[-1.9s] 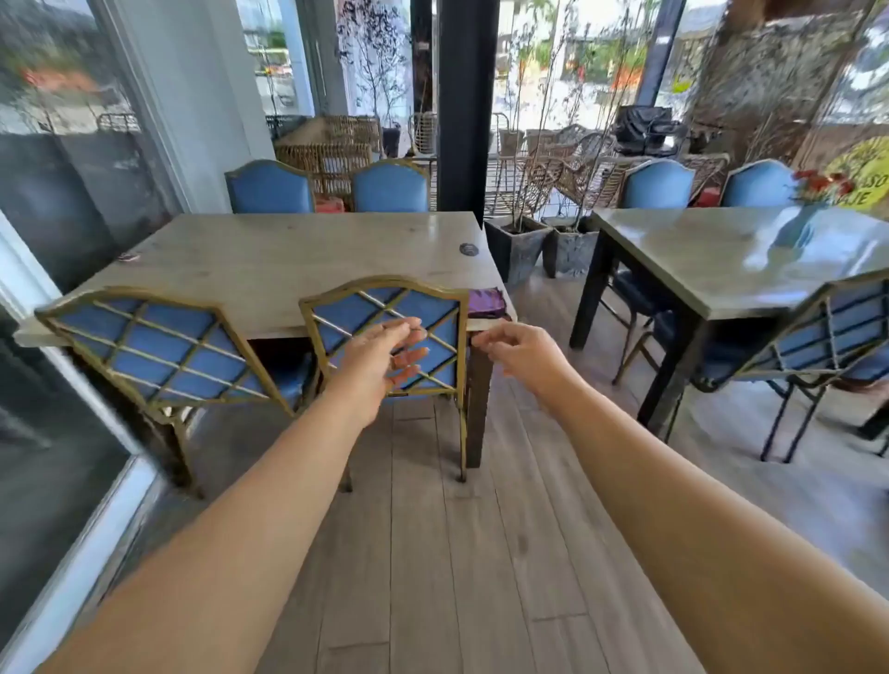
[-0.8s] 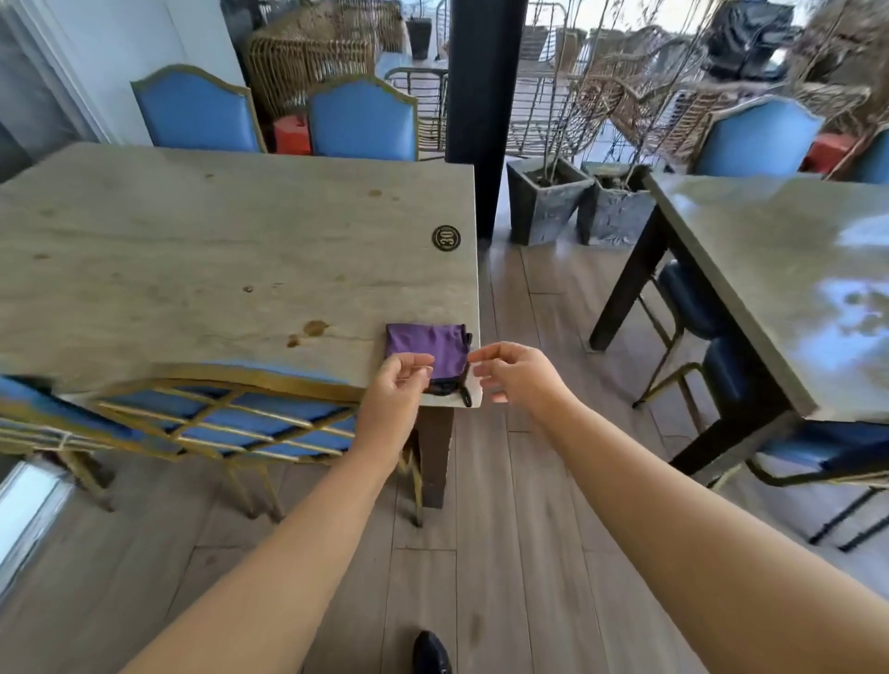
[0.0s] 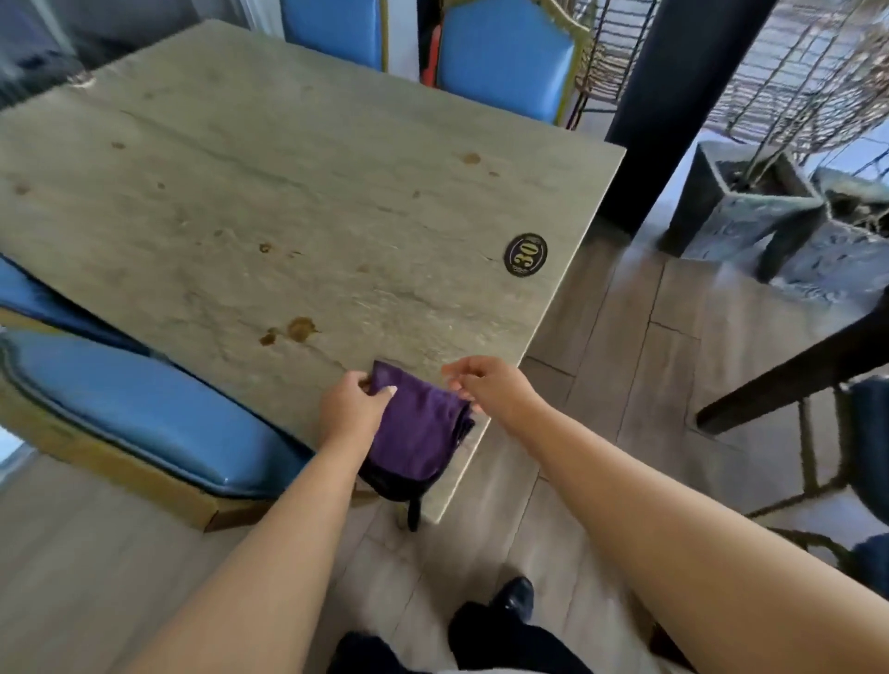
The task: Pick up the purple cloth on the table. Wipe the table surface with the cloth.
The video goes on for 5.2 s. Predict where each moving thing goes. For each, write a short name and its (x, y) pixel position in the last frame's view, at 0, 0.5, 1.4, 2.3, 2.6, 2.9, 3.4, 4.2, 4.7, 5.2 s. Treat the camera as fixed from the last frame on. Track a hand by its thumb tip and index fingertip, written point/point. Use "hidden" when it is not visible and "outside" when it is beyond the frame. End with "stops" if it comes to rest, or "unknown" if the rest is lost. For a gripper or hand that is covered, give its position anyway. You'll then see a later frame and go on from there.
purple cloth with black trim: (414, 431) (450, 376) (553, 182) (488, 169) (471, 157) (432, 203) (431, 203) (547, 165) (577, 170) (581, 158)
left hand: (395, 386)/(371, 378) (448, 324)/(441, 313) (529, 165)/(526, 151) (465, 179)/(447, 171) (437, 203)/(404, 201) (432, 202)/(401, 202) (433, 204)/(398, 201) (503, 202)/(470, 195) (511, 194)/(475, 192) (523, 168)/(503, 158)
right hand: (462, 384)/(440, 378) (468, 358)/(474, 354) (571, 144)/(568, 146) (481, 175)/(465, 154) (465, 164)/(447, 148) (444, 212)/(412, 200) (443, 216)/(411, 201) (538, 173)/(524, 153) (569, 178)/(555, 158) (564, 160)/(557, 141)

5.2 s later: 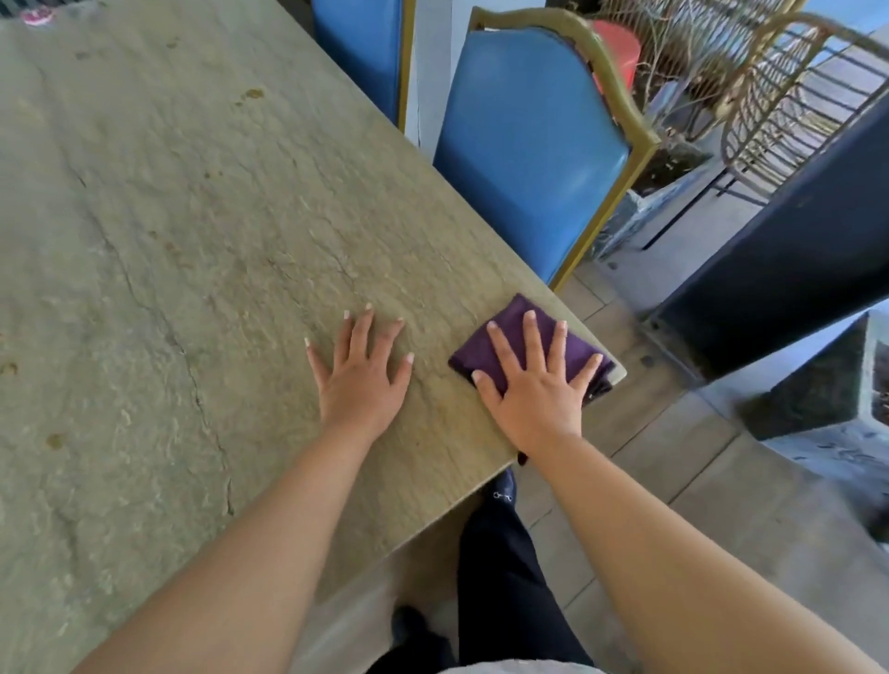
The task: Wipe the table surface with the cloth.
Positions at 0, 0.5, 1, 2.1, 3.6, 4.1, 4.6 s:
purple cloth with black trim: (533, 361) (417, 242) (324, 233) (424, 386) (516, 370) (464, 301) (438, 293)
left hand: (408, 353)/(397, 318) (325, 284)/(296, 255) (295, 292)/(251, 265) (323, 353)/(314, 339) (407, 379)/(364, 348) (407, 379)/(365, 345) (460, 257)/(418, 240)
right hand: (479, 369)/(496, 323) (391, 276)/(377, 239) (314, 268)/(282, 247) (428, 429)/(386, 406) (483, 409)/(467, 359) (436, 334)/(415, 297) (485, 237)/(454, 229)

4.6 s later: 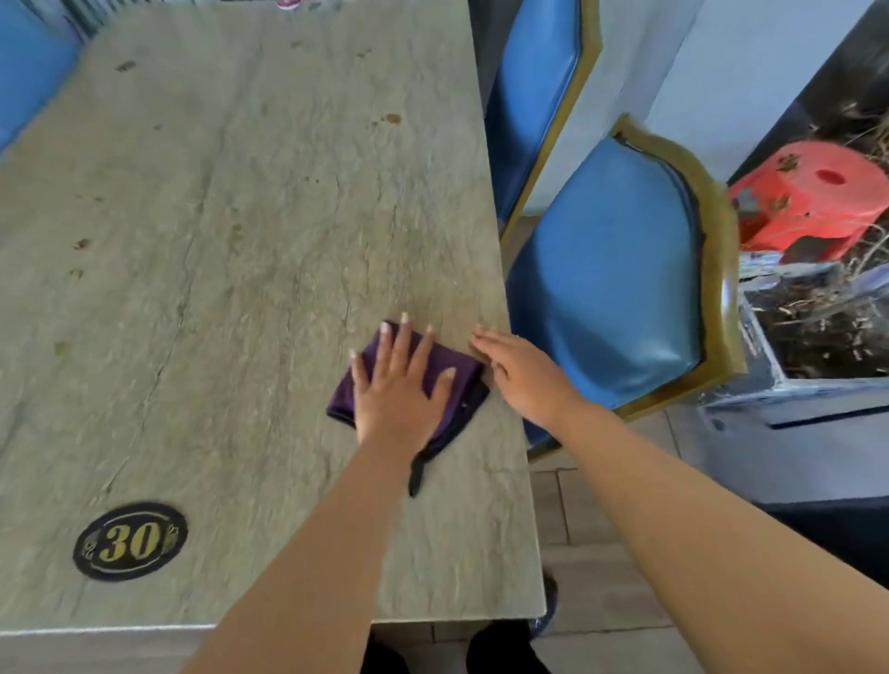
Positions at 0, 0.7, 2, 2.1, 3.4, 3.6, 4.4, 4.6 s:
purple cloth with black trim: (408, 392) (369, 382) (430, 333) (407, 331) (406, 207) (382, 220) (302, 220) (337, 177)
left hand: (450, 369)/(424, 328) (414, 374)/(385, 332) (461, 313)/(420, 290) (436, 301)/(390, 289) (429, 184)/(389, 179) (402, 204)/(360, 197) (310, 192)/(270, 200) (354, 155)/(315, 151)
right hand: (495, 359)/(471, 332) (504, 353)/(470, 329) (487, 267)/(441, 252) (486, 261)/(441, 251) (369, 170)/(347, 175) (347, 161)/(321, 160) (348, 143)/(316, 140) (348, 137)/(315, 133)

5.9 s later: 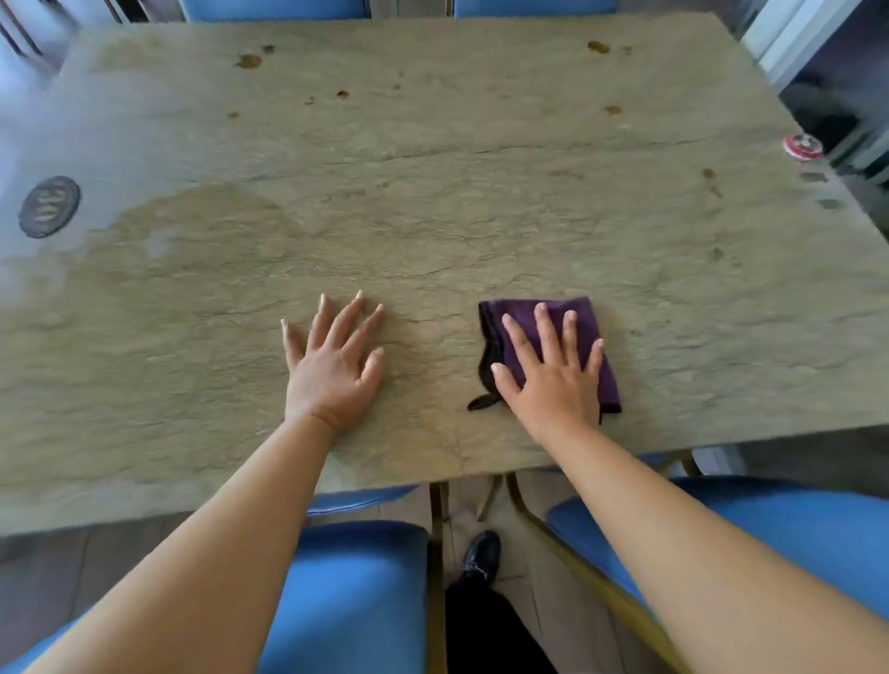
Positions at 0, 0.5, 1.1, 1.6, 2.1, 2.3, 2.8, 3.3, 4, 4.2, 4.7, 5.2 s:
purple cloth with black trim: (546, 357) (638, 383) (571, 228) (553, 207) (584, 343) (593, 326) (651, 291) (675, 272) (658, 209) (645, 259) (730, 303) (796, 313)
left hand: (377, 346)/(382, 305) (444, 351)/(433, 313) (476, 315)/(451, 273) (470, 313)/(433, 276) (464, 318)/(439, 286) (498, 328)/(484, 298) (576, 326)/(559, 284) (612, 310)/(583, 274) (625, 310)/(584, 269) (617, 306)/(582, 268) (649, 324)/(630, 289) (707, 320)/(685, 281)
right hand: (499, 363)/(514, 313) (583, 371)/(614, 331) (528, 232)/(538, 196) (535, 222)/(511, 193) (591, 375)/(539, 344) (572, 349)/(547, 305) (617, 306)/(610, 264) (663, 299)/(629, 270) (634, 225)/(618, 192) (621, 284)/(603, 244) (699, 328)/(680, 283) (778, 312)/(760, 273)

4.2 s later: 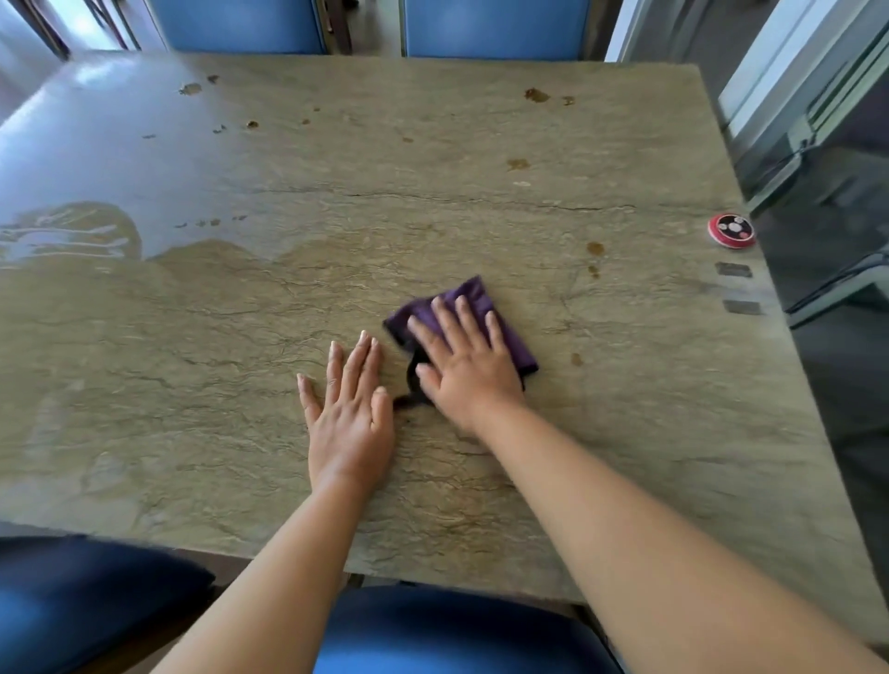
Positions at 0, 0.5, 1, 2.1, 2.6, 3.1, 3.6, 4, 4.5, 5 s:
purple cloth with black trim: (460, 338) (530, 410) (605, 441) (636, 354) (698, 404) (729, 546) (792, 546) (777, 493) (769, 506) (771, 590)
left hand: (376, 389)/(372, 336) (420, 415)/(418, 369) (487, 426)/(478, 374) (669, 395)/(673, 338) (707, 443)/(738, 400) (735, 609)/(792, 576) (825, 620)/(866, 568) (819, 554)/(838, 497) (796, 538)/(831, 501) (789, 648)/(839, 624)
right hand: (418, 362)/(415, 313) (475, 433)/(483, 373) (580, 434)/(573, 382) (753, 441)/(739, 399) (843, 486)/(826, 440) (875, 511)/(845, 481) outside outside outside outside

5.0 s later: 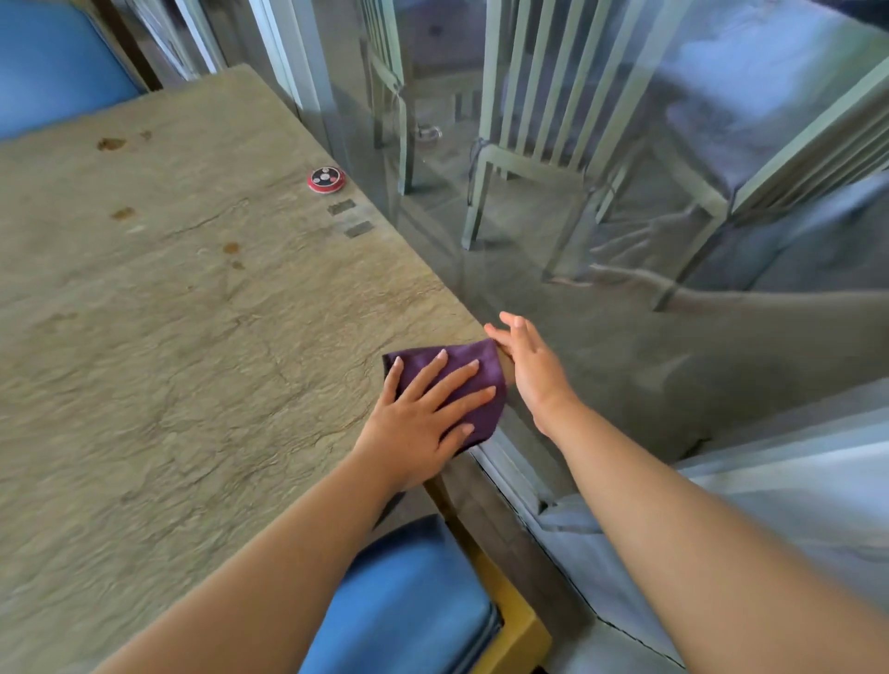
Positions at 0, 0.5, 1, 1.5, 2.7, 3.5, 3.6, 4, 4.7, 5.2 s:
purple cloth with black trim: (444, 397) (420, 409) (397, 379) (242, 468) outside outside outside outside outside outside
left hand: (467, 423)/(485, 386) (451, 445)/(463, 398) (232, 464)/(209, 420) (86, 506)/(81, 472) outside outside outside outside outside outside
right hand: (514, 318)/(497, 315) (480, 360)/(478, 327) (357, 371)/(376, 321) (201, 517)/(163, 471) outside outside outside outside outside outside

